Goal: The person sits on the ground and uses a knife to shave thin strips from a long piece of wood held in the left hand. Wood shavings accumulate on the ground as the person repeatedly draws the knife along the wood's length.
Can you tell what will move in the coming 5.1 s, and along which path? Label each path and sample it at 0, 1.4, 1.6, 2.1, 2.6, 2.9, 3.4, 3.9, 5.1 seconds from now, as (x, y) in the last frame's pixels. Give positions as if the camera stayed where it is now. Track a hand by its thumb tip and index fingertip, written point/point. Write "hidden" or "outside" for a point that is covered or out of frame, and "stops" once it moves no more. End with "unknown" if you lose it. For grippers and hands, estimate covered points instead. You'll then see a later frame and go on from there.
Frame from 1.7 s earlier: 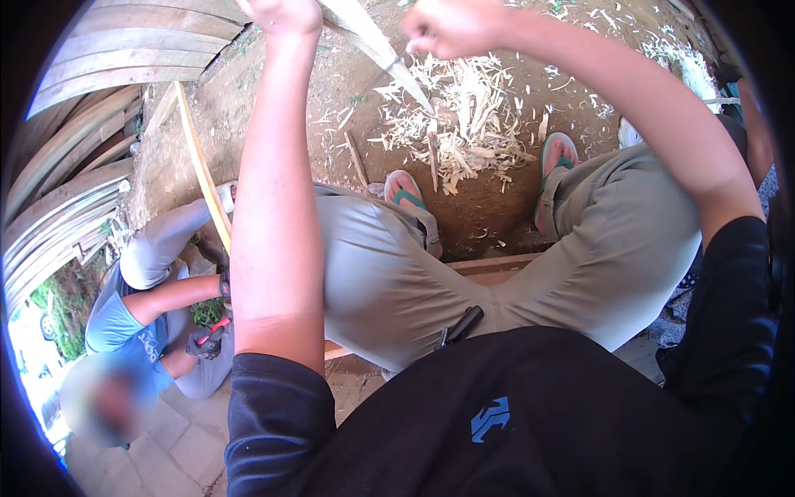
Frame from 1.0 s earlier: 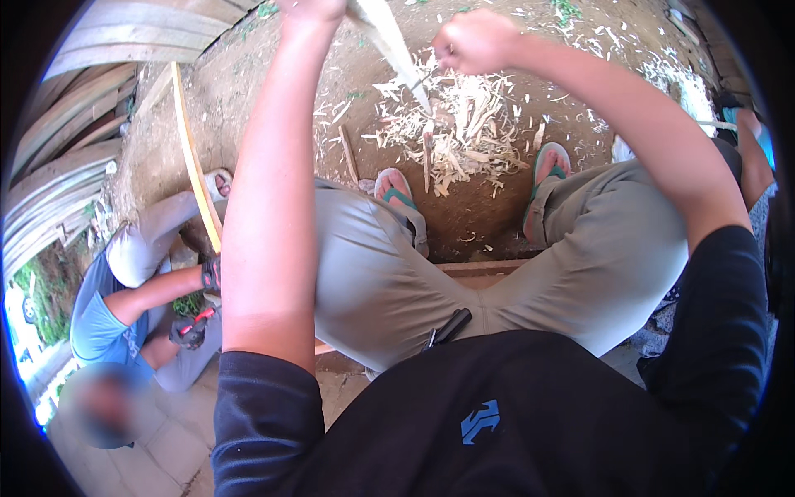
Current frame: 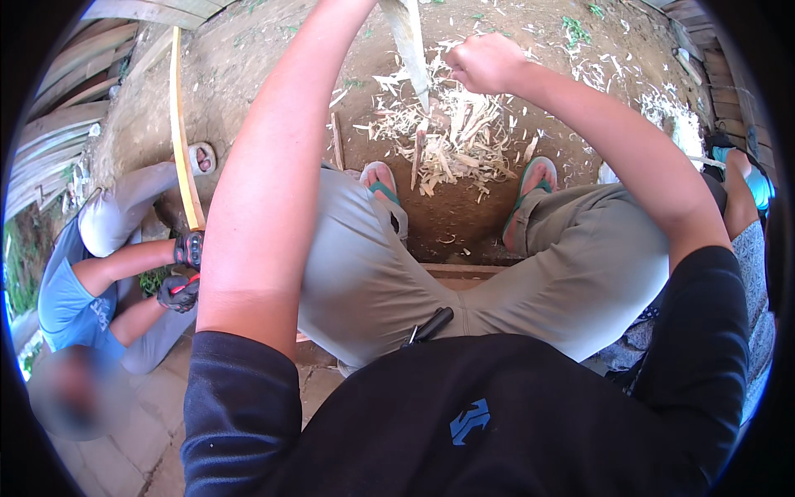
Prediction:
long pale tapered wooden stave: (405, 25) outside outside outside outside outside outside outside (393, 7)
thin dark knife: (434, 80) (503, 39) (499, 27) (419, 86) (479, 92) (510, 98) (438, 43) (431, 41) (422, 31)
right hand: (463, 69)/(471, 69) (536, 38)/(550, 39) (537, 51)/(541, 48) (424, 91)/(426, 72) (460, 108)/(467, 80) (543, 100)/(551, 89) (468, 41)/(484, 31) (464, 26)/(465, 21) (467, 26)/(474, 23)

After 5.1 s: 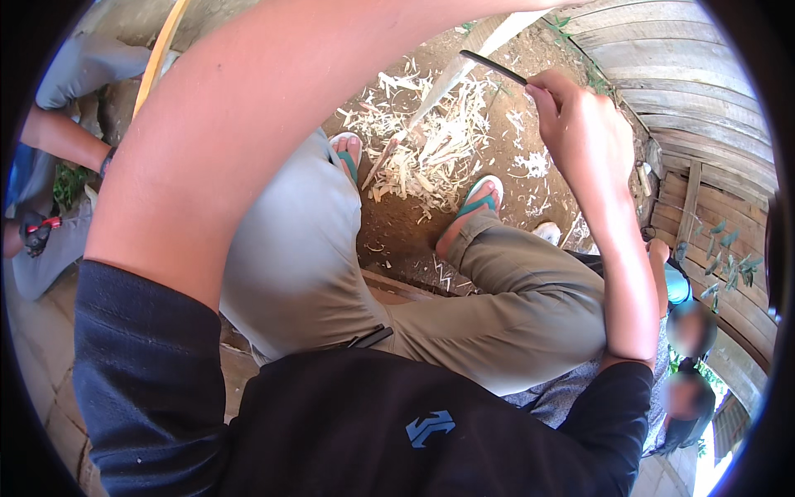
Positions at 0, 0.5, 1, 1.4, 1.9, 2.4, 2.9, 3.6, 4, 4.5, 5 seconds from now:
long pale tapered wooden stave: (489, 36) (508, 37) (500, 38) (492, 38) (491, 35) (491, 36) (490, 35) (492, 40) (482, 22) outside outside
thin dark knife: (496, 68) (467, 62) (475, 108) (497, 88) (493, 75) (486, 90) (479, 88) (469, 90) (461, 80) (434, 67) (439, 93)
right hand: (536, 89)/(538, 88) (509, 77)/(506, 77) (503, 109)/(506, 110) (542, 103)/(545, 102) (536, 93)/(537, 90) (526, 101)/(530, 99) (514, 99)/(520, 98) (504, 98)/(514, 95) (493, 88)/(498, 83) (472, 79)/(476, 78) (453, 88)/(455, 81)

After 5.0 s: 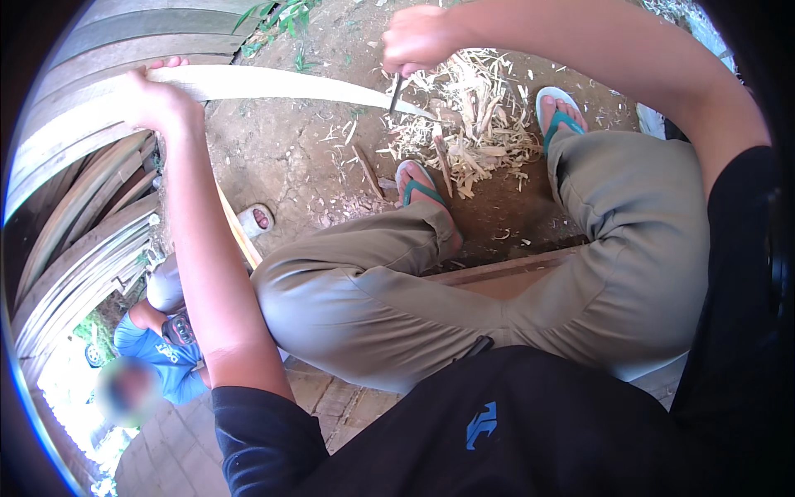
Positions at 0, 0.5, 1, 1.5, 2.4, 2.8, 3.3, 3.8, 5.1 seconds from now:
long pale tapered wooden stave: (224, 82) (221, 82) (220, 68) (212, 68) (213, 66) (213, 67) (220, 66) (220, 60) (221, 70)
thin dark knife: (396, 92) (385, 100) (321, 70) (323, 69) (324, 78) (340, 100) (328, 66) (333, 78) (373, 98)
left hand: (141, 76)/(141, 76) (139, 70)/(142, 67) (137, 55)/(161, 36) (134, 60)/(142, 36) (132, 65)/(129, 34) (131, 64)/(128, 35) (139, 54)/(134, 33) (143, 46)/(140, 24) (128, 69)/(145, 22)
right hand: (398, 77)/(395, 67) (401, 74)/(401, 63) (344, 29)/(348, 15) (345, 28)/(351, 11) (349, 35)/(355, 19) (354, 58)/(356, 45) (348, 24)/(346, 9) (358, 41)/(359, 26) (381, 64)/(378, 52)

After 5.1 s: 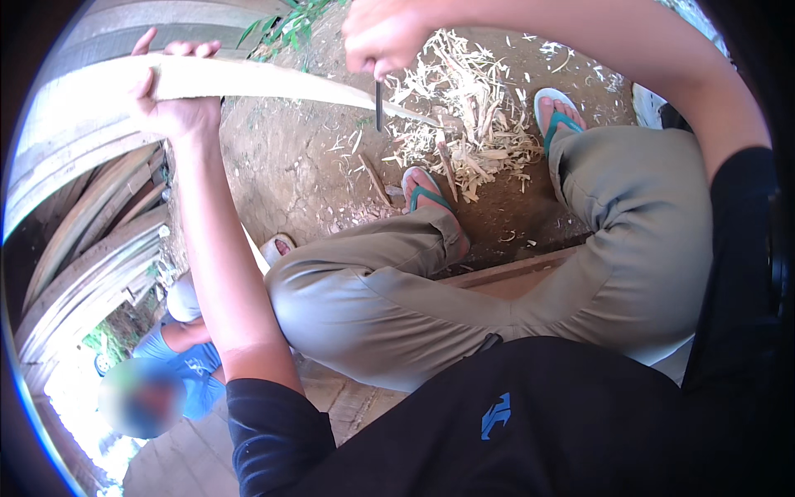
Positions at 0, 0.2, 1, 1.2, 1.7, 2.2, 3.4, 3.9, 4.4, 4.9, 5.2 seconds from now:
long pale tapered wooden stave: (234, 77) (233, 69) (238, 80) (244, 69) (247, 72) (247, 67) (258, 71) (247, 72) (253, 66) (249, 75) (244, 73)
thin dark knife: (379, 103) (361, 88) (329, 101) (327, 114) (333, 90) (354, 108) (336, 96) (339, 94) (363, 103) (343, 82) (332, 103)
left hand: (144, 73)/(159, 30) (139, 70)/(157, 31) (143, 50)/(162, 52) (143, 51)/(164, 49) (146, 42)/(166, 43) (148, 34)/(166, 39) (155, 18)/(174, 25) (155, 43)/(156, 48) (152, 27)/(167, 32) (145, 37)/(162, 40) (147, 36)/(161, 40)
right hand: (386, 71)/(383, 60) (374, 51)/(378, 35) (352, 69)/(352, 62) (349, 85)/(349, 76) (360, 50)/(359, 42) (374, 73)/(376, 63) (373, 56)/(375, 45) (362, 59)/(360, 50) (387, 63)/(390, 53) (375, 41)/(378, 30) (362, 66)/(365, 56)

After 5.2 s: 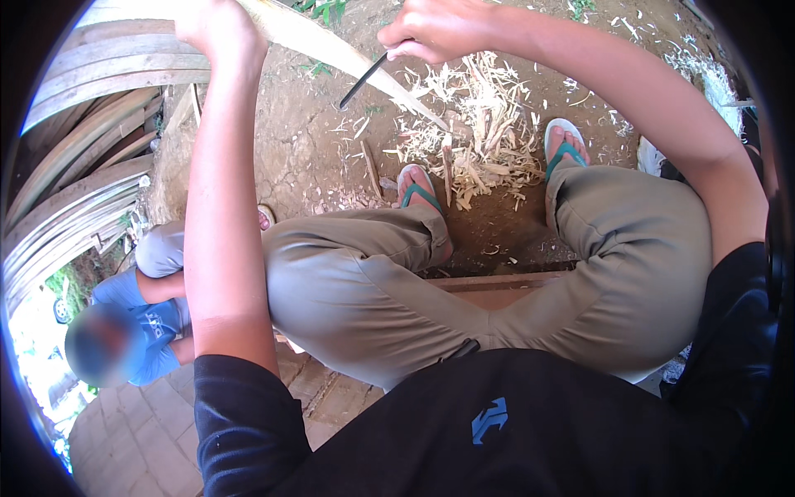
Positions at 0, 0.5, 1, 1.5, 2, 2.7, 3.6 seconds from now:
long pale tapered wooden stave: (288, 27) (307, 18) (300, 28) (312, 22) (305, 18) (293, 26) (304, 29)
thin dark knife: (364, 81) (403, 93) (385, 60) (394, 81) (389, 65) (368, 83) (391, 68)
right hand: (404, 53)/(409, 45) (418, 68)/(429, 60) (423, 33)/(431, 23) (427, 55)/(437, 40) (424, 42)/(438, 30) (406, 57)/(401, 51) (433, 49)/(433, 38)

